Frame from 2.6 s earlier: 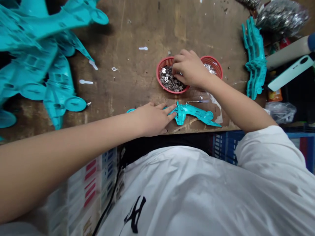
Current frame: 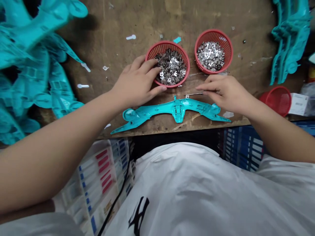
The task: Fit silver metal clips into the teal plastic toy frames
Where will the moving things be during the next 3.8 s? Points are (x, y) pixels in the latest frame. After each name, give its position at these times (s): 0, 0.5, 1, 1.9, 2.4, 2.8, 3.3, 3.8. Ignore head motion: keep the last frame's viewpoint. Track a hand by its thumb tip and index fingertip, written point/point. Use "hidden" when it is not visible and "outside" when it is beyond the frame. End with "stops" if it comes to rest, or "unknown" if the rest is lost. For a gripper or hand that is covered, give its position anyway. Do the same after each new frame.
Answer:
teal plastic toy frame: (178, 109) (178, 109) (178, 109) (181, 107) (167, 103) stops
silver metal clip: (203, 97) (203, 104) (202, 106) hidden hidden hidden hidden hidden
silver metal clip: hidden hidden hidden hidden hidden hidden (213, 53) (212, 64)
left hand: (166, 82)/(160, 68) (164, 84)/(159, 68) (162, 88)/(162, 64) (170, 125)/(182, 115) (165, 120)/(171, 111) (164, 119)/(169, 111) stops
right hand: (200, 92)/(193, 92) (199, 106)/(201, 105) (202, 108)/(202, 108) (202, 107)/(205, 107) (208, 58)/(205, 60) (204, 57)/(205, 59) (210, 54)/(210, 52) (208, 62)/(215, 58)

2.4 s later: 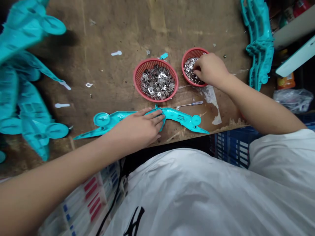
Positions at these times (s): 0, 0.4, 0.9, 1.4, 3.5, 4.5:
teal plastic toy frame: (158, 115) (158, 114) (158, 113) (159, 113) hidden (167, 121)
small thin screwdriver: (191, 104) (191, 104) (191, 104) (191, 104) (191, 101) (181, 113)
silver metal clip: hidden hidden (199, 68) (199, 82) hidden hidden
right hand: (195, 71)/(192, 72) (191, 71)/(192, 72) (196, 69)/(196, 67) (195, 82)/(200, 77) (189, 107)/(196, 103) (181, 114)/(180, 112)

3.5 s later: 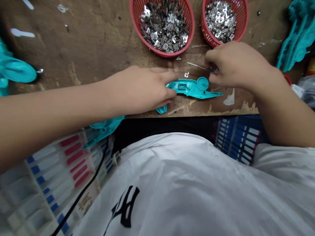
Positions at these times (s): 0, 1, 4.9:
small thin screwdriver: (204, 68) (189, 80) (198, 61)
right hand: (200, 78)/(209, 73) (189, 84)/(187, 82) (199, 70)/(207, 67)

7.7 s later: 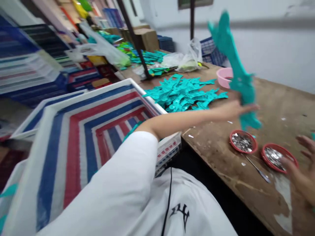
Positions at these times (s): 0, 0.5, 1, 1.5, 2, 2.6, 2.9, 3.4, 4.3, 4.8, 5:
teal plastic toy frame: (211, 132) (230, 161) (231, 159) (230, 151) stops
silver metal clip: hidden hidden hidden hidden hidden hidden hidden hidden (245, 140) (258, 162) (256, 164)

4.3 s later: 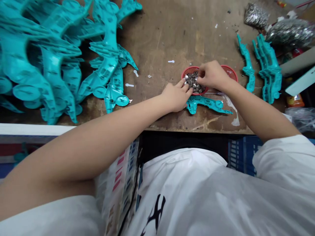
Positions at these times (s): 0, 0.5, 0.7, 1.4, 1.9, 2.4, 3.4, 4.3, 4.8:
silver metal clip: (197, 79) (215, 97) (214, 100) hidden hidden hidden hidden hidden hidden
left hand: (186, 103)/(192, 88) (191, 102)/(191, 89) (190, 99)/(189, 89) (198, 99)/(192, 84) (196, 108)/(201, 101) (189, 123)/(195, 115) (183, 121)/(192, 111) (185, 118)/(191, 112) (185, 118)/(191, 111)
right hand: (196, 79)/(196, 79) (211, 98)/(212, 99) (209, 101)/(209, 100) (207, 101)/(201, 100) (209, 101)/(205, 102) (231, 73)/(225, 71) (229, 73)/(223, 72) (205, 104)/(201, 109) (204, 100)/(196, 102)

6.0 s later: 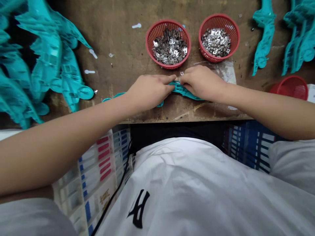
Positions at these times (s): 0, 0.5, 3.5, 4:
small thin screwdriver: (179, 82) (180, 83) (186, 66) (186, 61)
right hand: (185, 82)/(181, 87) (184, 88)/(181, 90) (181, 78)/(179, 75) (179, 80)/(182, 73)

